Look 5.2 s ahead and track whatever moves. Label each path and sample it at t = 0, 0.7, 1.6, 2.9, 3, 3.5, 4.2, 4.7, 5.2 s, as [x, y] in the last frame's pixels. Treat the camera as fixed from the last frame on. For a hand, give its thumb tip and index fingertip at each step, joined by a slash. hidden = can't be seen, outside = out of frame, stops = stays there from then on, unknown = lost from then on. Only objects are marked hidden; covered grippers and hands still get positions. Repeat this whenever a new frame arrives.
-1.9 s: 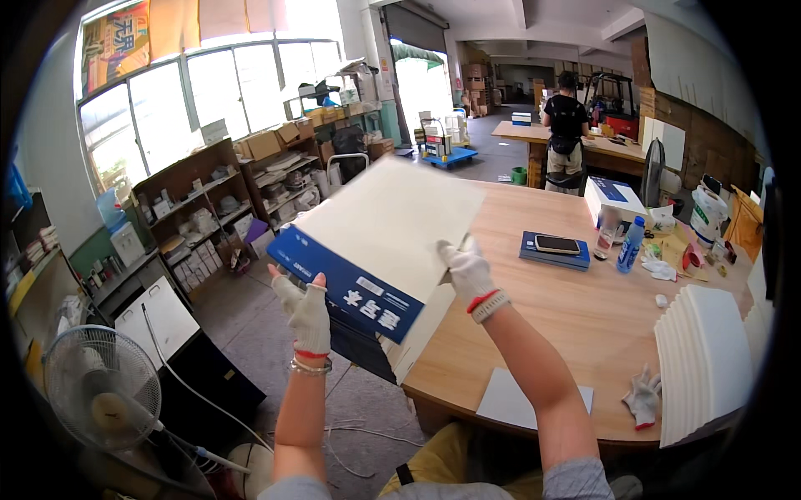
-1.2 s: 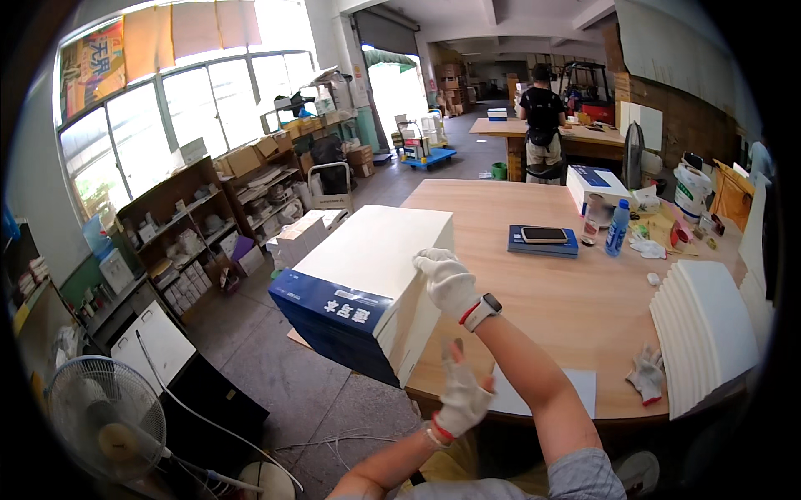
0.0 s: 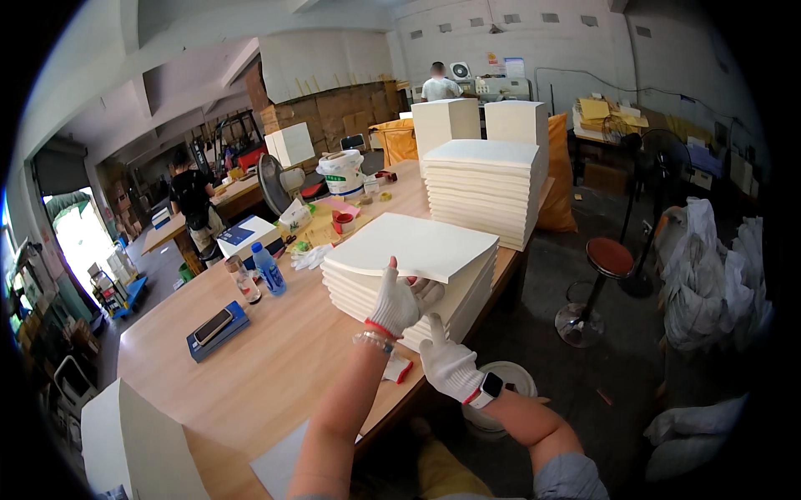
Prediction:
white sketch pad with blue flap: [413, 246] [258, 385] [248, 405] [249, 397] [252, 399] [258, 403] [248, 396] [257, 400] [248, 406]
white work glove with red cuff: [396, 367] [396, 367] [396, 367] [396, 367] [396, 367] [396, 367] [272, 477] [347, 397] [368, 365]
left hand: [396, 259]/[423, 271] [240, 423]/[241, 403] [280, 492]/[254, 475] [294, 482]/[282, 457] [267, 474]/[260, 466] [261, 461]/[245, 443] [275, 447]/[305, 424] [268, 455]/[307, 428] [270, 458]/[293, 463]
right hand: [431, 358]/[433, 348] [333, 365]/[331, 369] [309, 394]/[312, 390] [313, 408]/[318, 410] [312, 414]/[316, 414] [313, 419]/[322, 405] [277, 481]/[264, 471] [343, 407]/[337, 400] [286, 376]/[304, 391]

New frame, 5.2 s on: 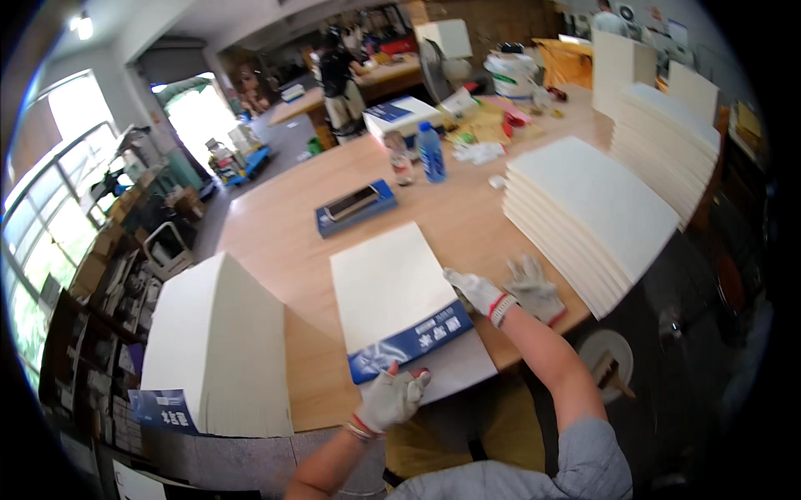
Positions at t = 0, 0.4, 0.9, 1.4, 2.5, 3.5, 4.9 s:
white sketch pad with blue flap: [397, 297] [383, 290] [180, 320] [184, 335] [182, 326] stops
white sketch pad with blue flap: [598, 200] [598, 200] [598, 200] [598, 200] [598, 200] [598, 200] [609, 182]
pale gray-white sheet: [444, 367] [444, 367] [444, 367] [444, 367] [440, 367] [427, 368] [432, 377]
left hand: [395, 361]/[417, 374] [380, 347]/[388, 354] [187, 395]/[147, 384] [162, 392]/[147, 399] [417, 355]/[427, 334] [386, 416]/[373, 403] [569, 195]/[575, 198]
right hand: [447, 273]/[455, 294] [431, 266]/[429, 264] [252, 288]/[256, 282] [211, 315]/[241, 310] [456, 416]/[457, 402] [497, 381]/[498, 375] [590, 351]/[587, 333]

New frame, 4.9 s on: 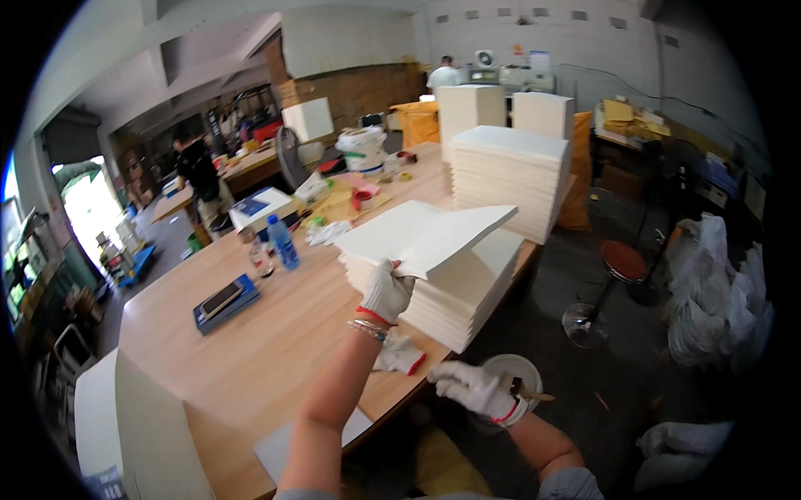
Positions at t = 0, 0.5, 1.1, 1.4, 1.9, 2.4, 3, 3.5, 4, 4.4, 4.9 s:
white sketch pad with blue flap: [425, 235] [280, 379] [279, 383] [277, 383] [275, 381] [270, 377] [276, 381] stops
white work glove with red cuff: [398, 354] [398, 354] [398, 354] [398, 354] [398, 354] [398, 354] [398, 354] [386, 343] [265, 468] [399, 338] [410, 355]
left hand: [390, 259]/[397, 259] [247, 408]/[250, 393] [249, 422]/[239, 418] [282, 473]/[260, 452] [282, 473]/[259, 453] [302, 468]/[287, 432] [270, 438]/[260, 441] [274, 431]/[319, 398] [276, 431]/[320, 405] [278, 426]/[313, 400] [285, 422]/[298, 433]
right hand: [445, 383]/[438, 369] [333, 362]/[337, 367] [328, 373]/[330, 371] [329, 375]/[333, 370] [328, 377]/[336, 373] [327, 396]/[332, 394] [328, 401]/[341, 390] [378, 350]/[375, 337] [265, 473]/[263, 465] [368, 364]/[369, 349] [307, 337]/[310, 354]

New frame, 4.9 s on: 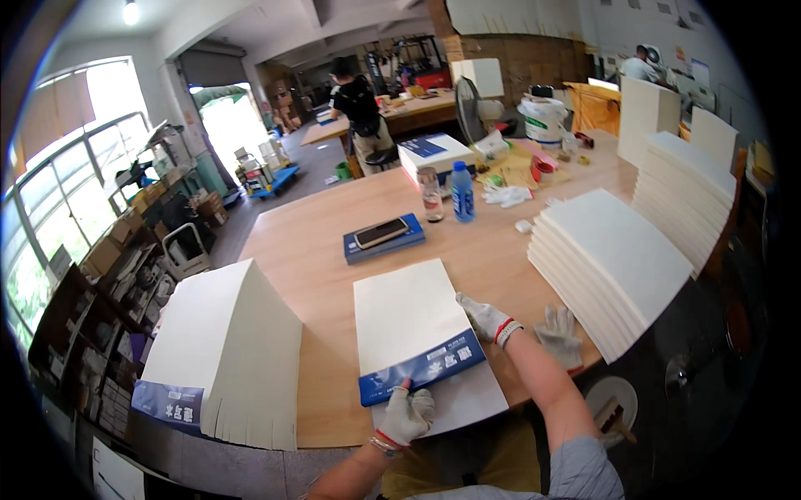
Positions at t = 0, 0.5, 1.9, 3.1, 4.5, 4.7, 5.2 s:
white sketch pad with blue flap: [413, 329] [388, 301] [190, 333] stops
white sketch pad with blue flap: [619, 250] [619, 250] [619, 250] [617, 239] [418, 336] stops
left hand: [405, 379]/[415, 395] [379, 372]/[390, 359] [155, 397]/[134, 399] [602, 252]/[623, 274] [363, 383]/[351, 373] [376, 427]/[362, 402] [375, 429]/[362, 405]
right hand: [457, 297]/[451, 315] [452, 277]/[445, 272] [259, 333]/[264, 328] [581, 346]/[588, 339] [471, 340]/[472, 336] [469, 341]/[470, 336] [467, 344]/[471, 334]

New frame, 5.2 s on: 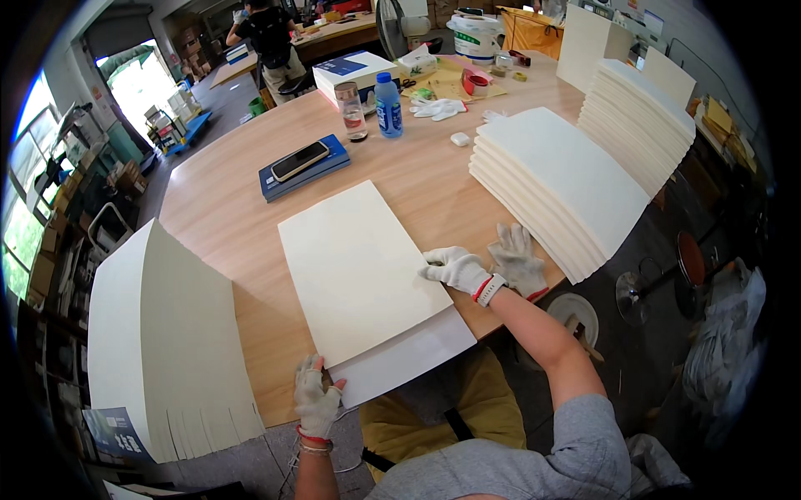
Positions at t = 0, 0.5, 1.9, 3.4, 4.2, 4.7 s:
white sketch pad with blue flap: [359, 270] [361, 272] [368, 267] [357, 267] [93, 334] [108, 357]
left hand: [341, 383]/[320, 359] [339, 383]/[320, 360] [347, 333]/[403, 297] [353, 328]/[377, 341] [135, 421]/[97, 406] [108, 417]/[99, 425]
right hand: [420, 272]/[423, 260] [418, 274]/[421, 260] [447, 267]/[454, 251] [405, 230]/[402, 252] [200, 257]/[201, 244] [128, 320]/[162, 302]

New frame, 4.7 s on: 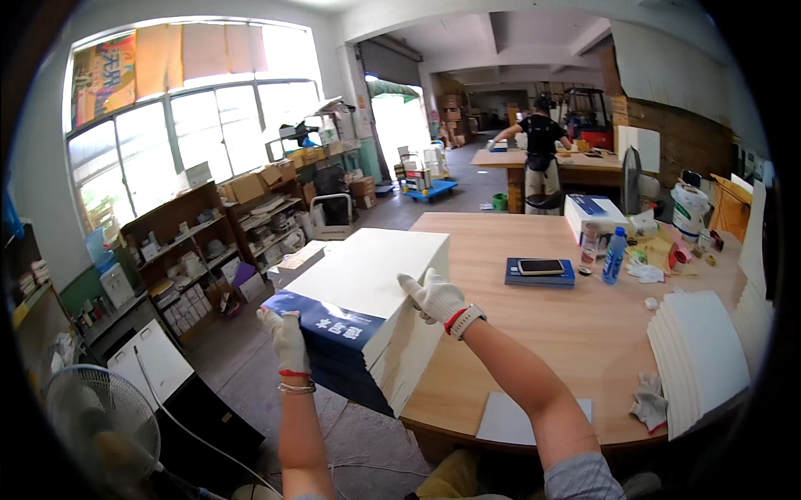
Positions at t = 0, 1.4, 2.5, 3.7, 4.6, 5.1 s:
white sketch pad with blue flap: [363, 281] [422, 273] stops
white sketch pad with blue flap: [711, 344] [718, 333] [546, 357] [554, 349] stops
white work glove with red cuff: [650, 404] [650, 404] [650, 404] [650, 404] [650, 404] [618, 410]
left hand: [287, 308]/[261, 304] [693, 336]/[694, 343] [493, 367]/[489, 364] [508, 442]/[530, 399] [500, 392]/[500, 376] [511, 394]/[562, 398]
right hand: [399, 277]/[421, 287] [638, 441]/[647, 428] [582, 378]/[582, 380] [577, 399]/[574, 398] [567, 398]/[580, 397] [620, 407]/[618, 399]

